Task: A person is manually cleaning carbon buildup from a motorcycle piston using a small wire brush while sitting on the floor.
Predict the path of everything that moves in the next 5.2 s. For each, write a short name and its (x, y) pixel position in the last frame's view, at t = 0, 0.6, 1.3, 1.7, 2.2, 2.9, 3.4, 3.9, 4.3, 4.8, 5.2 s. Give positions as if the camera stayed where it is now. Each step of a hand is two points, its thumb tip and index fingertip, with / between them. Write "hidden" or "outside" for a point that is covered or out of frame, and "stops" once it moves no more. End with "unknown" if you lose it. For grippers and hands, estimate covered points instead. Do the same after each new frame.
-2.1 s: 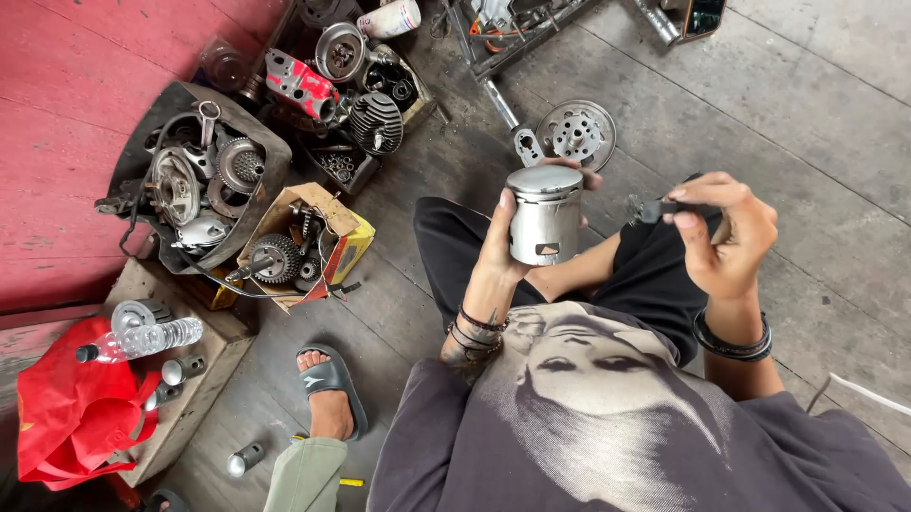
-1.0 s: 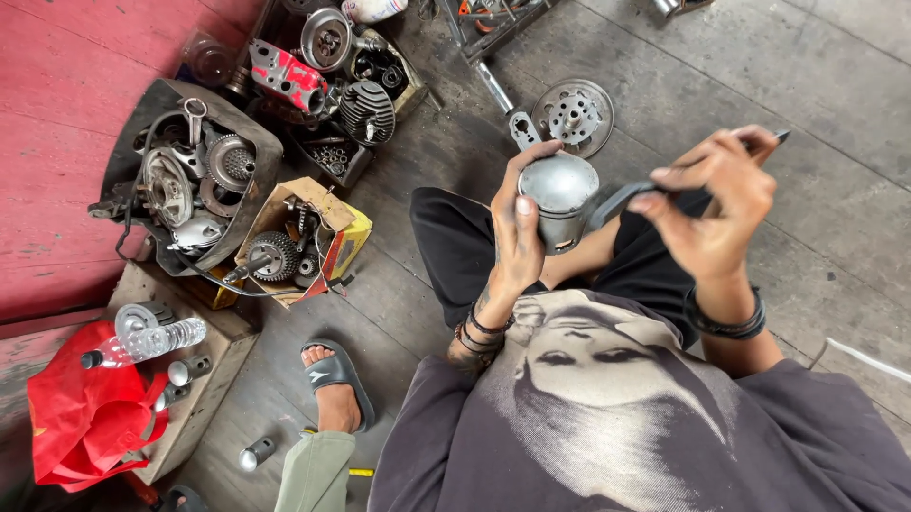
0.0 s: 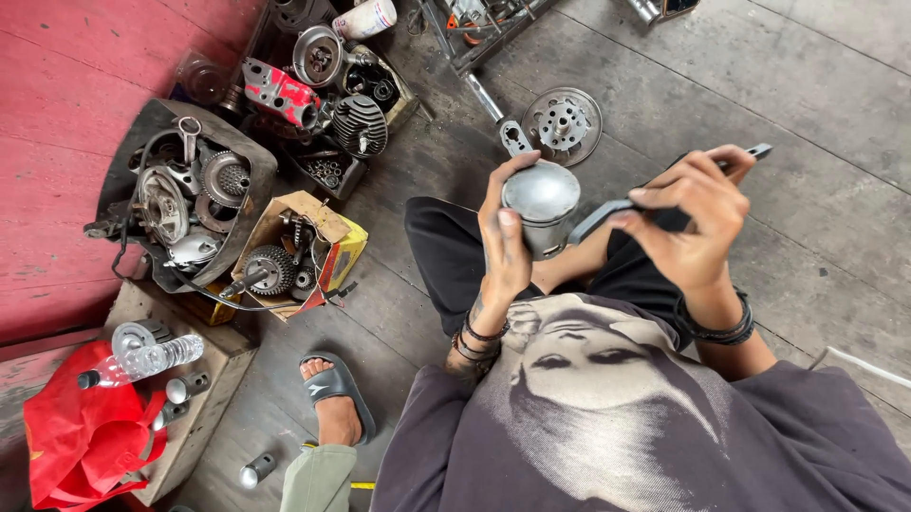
silver metal piston: (541, 206) (536, 212) (535, 211) (526, 217) (527, 227) (534, 238) (524, 234) (530, 232) (543, 235) (534, 232) (545, 230)
small black wire brush: (669, 193) (652, 203) (640, 192) (642, 182) (635, 185) (642, 188) (636, 216) (646, 225) (672, 205) (656, 236) (666, 229)
left hand: (501, 216)/(537, 152) (487, 206)/(539, 154) (475, 174)/(541, 146) (501, 190)/(537, 144) (502, 205)/(557, 144) (507, 218)/(577, 154) (493, 215)/(567, 148) (514, 218)/(561, 151) (532, 215)/(573, 154) (489, 178)/(560, 167) (500, 179)/(566, 163)
right hand: (608, 219)/(628, 203) (604, 217)/(625, 202) (594, 214)/(620, 193) (585, 205)/(615, 197) (584, 205)/(614, 198) (592, 208)/(622, 199) (586, 248)/(613, 232) (601, 256)/(621, 231) (615, 222)/(643, 204) (601, 262)/(630, 247) (603, 251)/(630, 235)

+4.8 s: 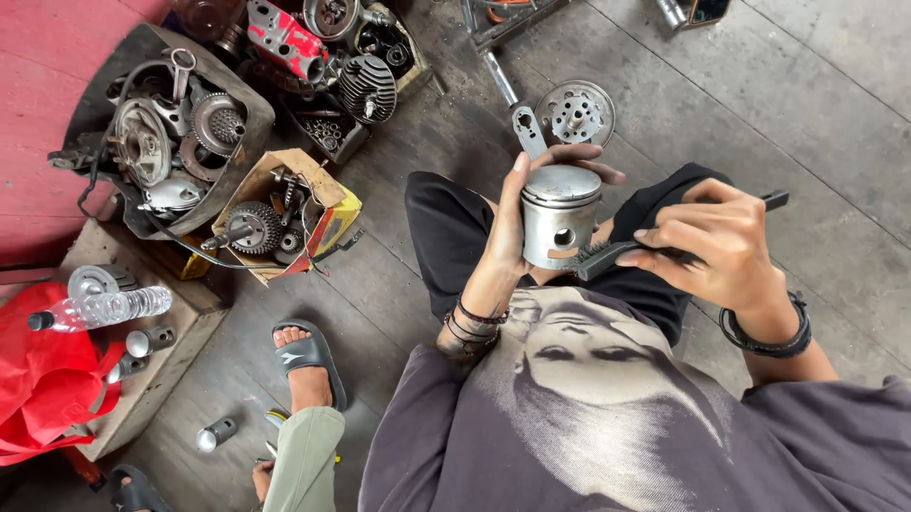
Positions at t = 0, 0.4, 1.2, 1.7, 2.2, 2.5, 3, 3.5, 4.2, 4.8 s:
silver metal piston: (561, 216) (572, 215) (574, 222) (584, 211) (579, 207) (579, 208) (555, 210) (565, 204) (572, 212) (577, 211)
small black wire brush: (682, 235) (695, 228) (702, 230) (701, 232) (684, 246) (681, 249) (695, 222) (685, 228) (702, 216) (688, 246)
left hand: (523, 153)/(598, 151) (534, 155)/(602, 148) (545, 168)/(604, 152) (566, 176)/(588, 133) (555, 173)/(580, 134) (554, 175)/(580, 137) (555, 196)/(585, 154) (533, 167)/(574, 143) (544, 176)/(586, 151) (549, 180)/(584, 160)
right hand: (620, 255)/(653, 243) (626, 243)/(656, 230) (636, 243)/(664, 233) (624, 243)/(656, 238) (608, 258)/(643, 258) (608, 262)/(638, 258) (619, 228)/(651, 225) (633, 230)/(635, 226) (641, 210)/(647, 208) (622, 246)/(610, 237)

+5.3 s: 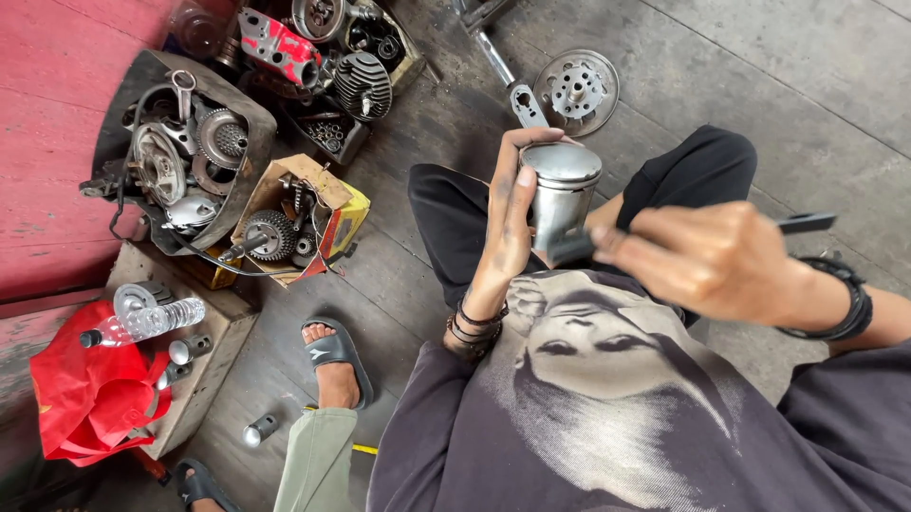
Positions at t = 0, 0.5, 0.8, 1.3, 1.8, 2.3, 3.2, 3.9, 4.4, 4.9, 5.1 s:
silver metal piston: (561, 196) (564, 197) (567, 197) (561, 198) (558, 202) (536, 156) (549, 149) (527, 161) (540, 162) (545, 163) (549, 170)
small black wire brush: (689, 236) (707, 214) (686, 241) (697, 230) (691, 233) (684, 180) (641, 215) (663, 209) (662, 226) (672, 226) (712, 170)
left hand: (530, 170)/(557, 133) (527, 169)/(559, 139) (535, 169)/(558, 138) (522, 169)/(555, 140) (518, 168)/(559, 146) (493, 147)/(553, 112) (519, 162)/(536, 134) (551, 201)/(477, 122) (569, 206)/(498, 126) (583, 200)/(507, 123) (549, 213)/(524, 119)
right hand: (613, 235)/(603, 229) (617, 222)/(606, 209) (618, 246)/(606, 238) (624, 233)/(607, 218) (616, 247)/(605, 231) (650, 177)/(661, 169) (597, 211)/(605, 206) (627, 205)/(634, 197) (624, 223)/(633, 215) (630, 220)/(633, 209) (688, 164)/(702, 163)

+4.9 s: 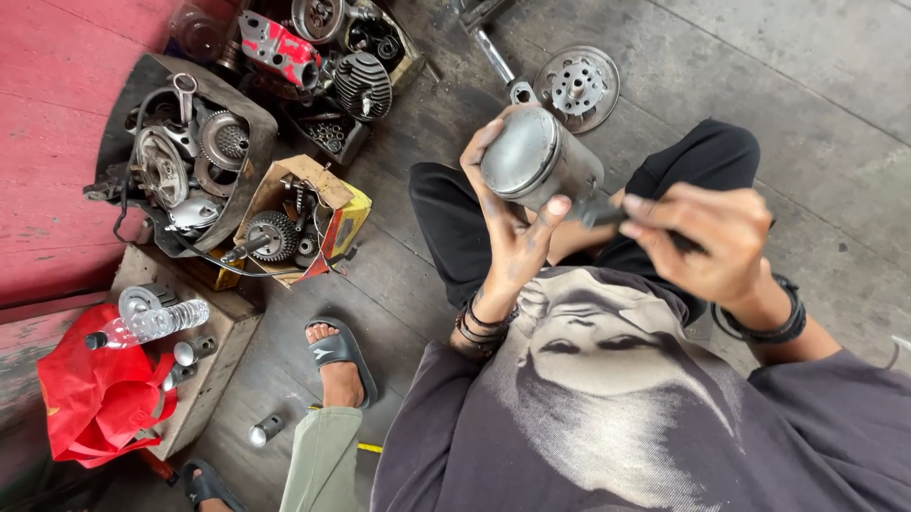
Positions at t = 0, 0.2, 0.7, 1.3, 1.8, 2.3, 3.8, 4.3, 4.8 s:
silver metal piston: (539, 162) (544, 170) (554, 151) (556, 182) (555, 192) (566, 203) (534, 191) (530, 242) (523, 223)
small black wire brush: (669, 222) (709, 165) (668, 174) (657, 222) (667, 218) (670, 211) (667, 235) (608, 246) (609, 227)
left hand: (578, 199)/(501, 124) (544, 212)/(518, 119) (492, 150)/(566, 126) (499, 165)/(568, 135) (552, 207)/(553, 156) (530, 173)/(572, 152) (514, 217)/(501, 153) (546, 316)/(492, 221) (524, 282)/(486, 197)
right hand: (627, 217)/(630, 207) (685, 159)/(699, 158) (644, 181)/(659, 172) (609, 224)/(618, 212) (629, 213)/(634, 201) (633, 209)/(634, 199) (623, 227)/(628, 226) (604, 255)/(605, 262) (608, 243)/(610, 248)

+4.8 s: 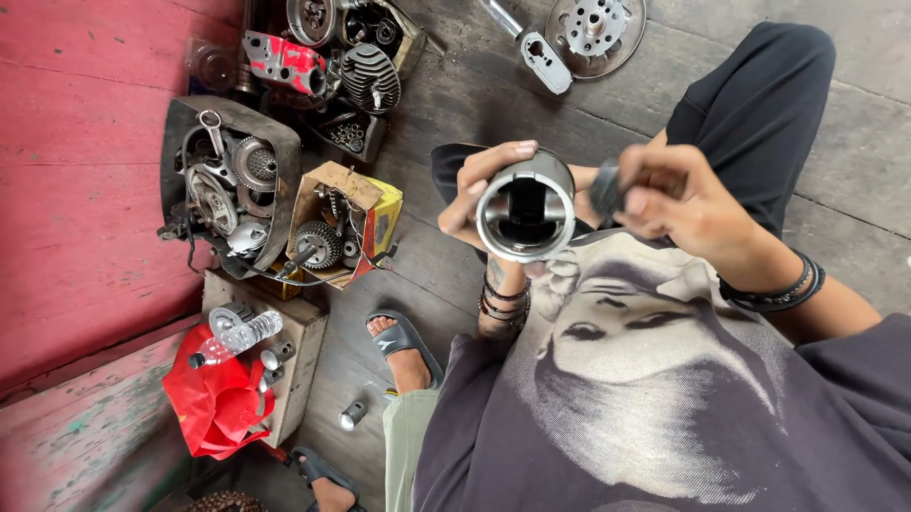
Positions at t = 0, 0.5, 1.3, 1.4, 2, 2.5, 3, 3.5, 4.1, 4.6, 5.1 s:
silver metal piston: (527, 206) (507, 204) (489, 229) (474, 239) (474, 250) (499, 240) (552, 224) (543, 238) (542, 213) (538, 217) (558, 223)
small black wire brush: (629, 185) (614, 217) (600, 233) (556, 278) (572, 264) (598, 266) (675, 163) (700, 173) (670, 207) (726, 121) (713, 114)
left hand: (540, 267)/(482, 187) (509, 284)/(474, 172) (457, 255)/(467, 165) (444, 259)/(456, 170) (434, 271)/(451, 189) (467, 263)/(476, 178) (598, 266)/(531, 178) (602, 280)/(539, 183) (595, 234)/(528, 163) (600, 236)/(522, 180) (615, 252)/(549, 181)
right hand: (630, 204)/(636, 207) (579, 220)/(580, 210) (561, 225)/(568, 222) (520, 278)/(526, 267) (534, 266)/(544, 251) (554, 274)/(561, 256) (613, 222)/(615, 172) (611, 253)/(626, 199) (594, 279)/(609, 232) (621, 194)/(648, 157) (599, 180)/(630, 145)

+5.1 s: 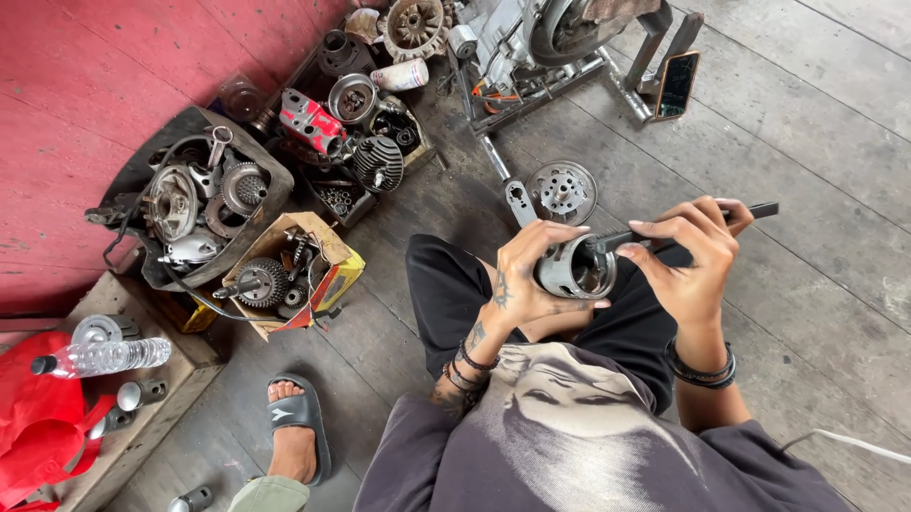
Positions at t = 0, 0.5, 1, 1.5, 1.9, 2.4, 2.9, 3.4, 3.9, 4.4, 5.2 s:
silver metal piston: (575, 267) (576, 268) (573, 266) (575, 265) (574, 265) (567, 261) (586, 265) (603, 258) (582, 233) (553, 231) (543, 213)
small black wire brush: (683, 228) (669, 254) (665, 251) (661, 252) (661, 254) (663, 264) (676, 260) (699, 256) (698, 237) (634, 234) (633, 213)
left hand: (604, 302)/(582, 234) (609, 297)/(592, 234) (602, 295)/(584, 231) (608, 292)/(590, 231) (604, 296)/(586, 231) (591, 289)/(577, 228) (609, 299)/(607, 234) (628, 293)/(617, 229) (607, 270)/(592, 196) (519, 217)/(553, 178) (533, 208)/(537, 189)
right hand: (608, 249)/(632, 234) (591, 287)/(604, 265) (595, 292)/(609, 269) (597, 294)/(609, 272) (598, 299)/(611, 277) (598, 304)/(610, 279) (612, 295)/(621, 271) (626, 292)/(636, 270) (630, 274)/(641, 251) (586, 257)/(597, 232) (570, 228)/(592, 216)

